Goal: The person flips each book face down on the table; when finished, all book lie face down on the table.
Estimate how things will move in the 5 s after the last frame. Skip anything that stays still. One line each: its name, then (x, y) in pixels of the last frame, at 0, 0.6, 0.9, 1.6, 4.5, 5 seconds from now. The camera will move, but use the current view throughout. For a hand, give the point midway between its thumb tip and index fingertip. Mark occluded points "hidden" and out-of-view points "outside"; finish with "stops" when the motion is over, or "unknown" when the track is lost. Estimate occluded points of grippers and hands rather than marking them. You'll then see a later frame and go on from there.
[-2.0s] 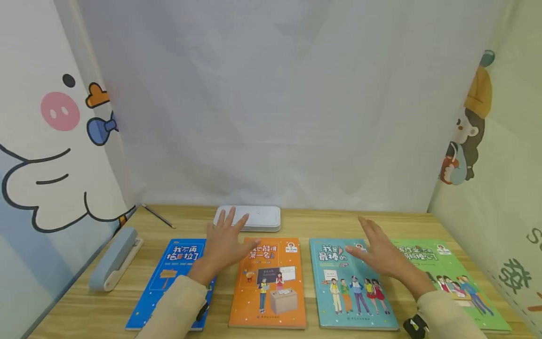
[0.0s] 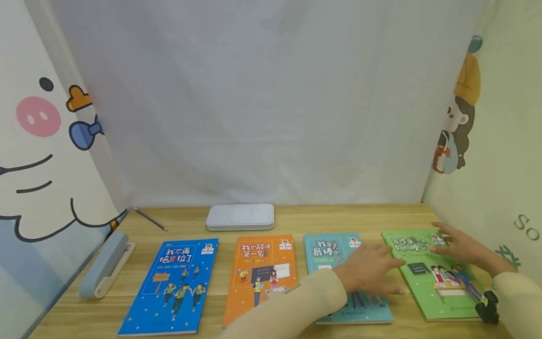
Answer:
green book: (438, 270) (438, 270) (438, 270) (438, 270) (446, 264) (445, 254)
left hand: (394, 270) (416, 289) (424, 298) (425, 302) (424, 303) (420, 297)
right hand: (419, 232) (415, 231) (413, 230) (409, 228) unknown

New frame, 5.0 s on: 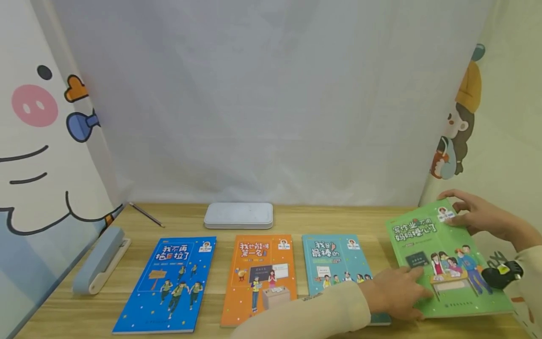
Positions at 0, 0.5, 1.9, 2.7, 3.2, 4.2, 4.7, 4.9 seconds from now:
green book: (444, 258) (439, 246) (428, 236) (440, 220) (440, 226) (431, 229) stops
left hand: (417, 300) (417, 283) (445, 267) (419, 241) (410, 235) (401, 222) stops
right hand: (425, 208) (434, 199) (444, 193) (441, 190) (441, 189) (443, 201) (438, 212) (435, 213)

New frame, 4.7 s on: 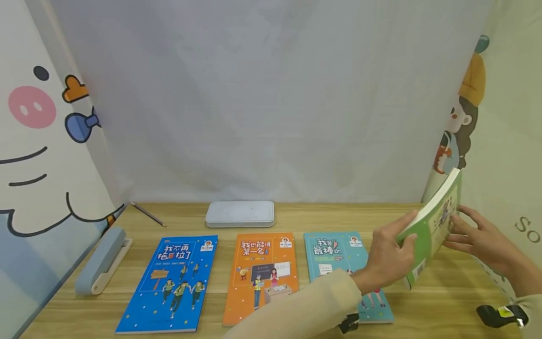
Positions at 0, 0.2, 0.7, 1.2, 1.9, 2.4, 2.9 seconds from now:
green book: (433, 225) (432, 227) (432, 227) (433, 235) (434, 245) (437, 255) (437, 263)
left hand: (404, 219) (403, 220) (401, 219) (402, 221) (401, 237) (401, 249) (402, 262)

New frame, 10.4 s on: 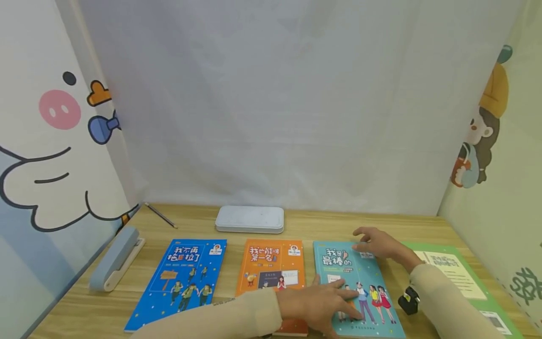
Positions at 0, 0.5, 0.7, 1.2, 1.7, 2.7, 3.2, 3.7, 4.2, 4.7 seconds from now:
teal book: (356, 285) (356, 285) (356, 285) (356, 285) (356, 284) (358, 279) (361, 271) (359, 257) (360, 245) (358, 235)
right hand: (345, 237) (348, 239) (350, 242) (354, 244) (353, 242) (357, 234) (362, 223) (369, 210) (377, 201) (381, 197)

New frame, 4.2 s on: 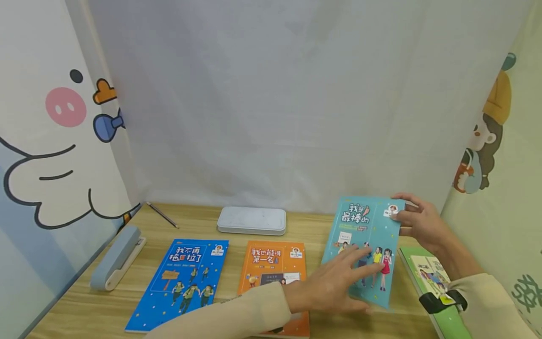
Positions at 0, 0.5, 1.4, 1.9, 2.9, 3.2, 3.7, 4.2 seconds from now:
teal book: (362, 249) (361, 239) (361, 231) (371, 226) (365, 230) (366, 227) (364, 223) (362, 224)
left hand: (369, 281) (375, 273) (360, 248) (352, 241) (344, 230) (343, 227) (337, 219) (334, 218)

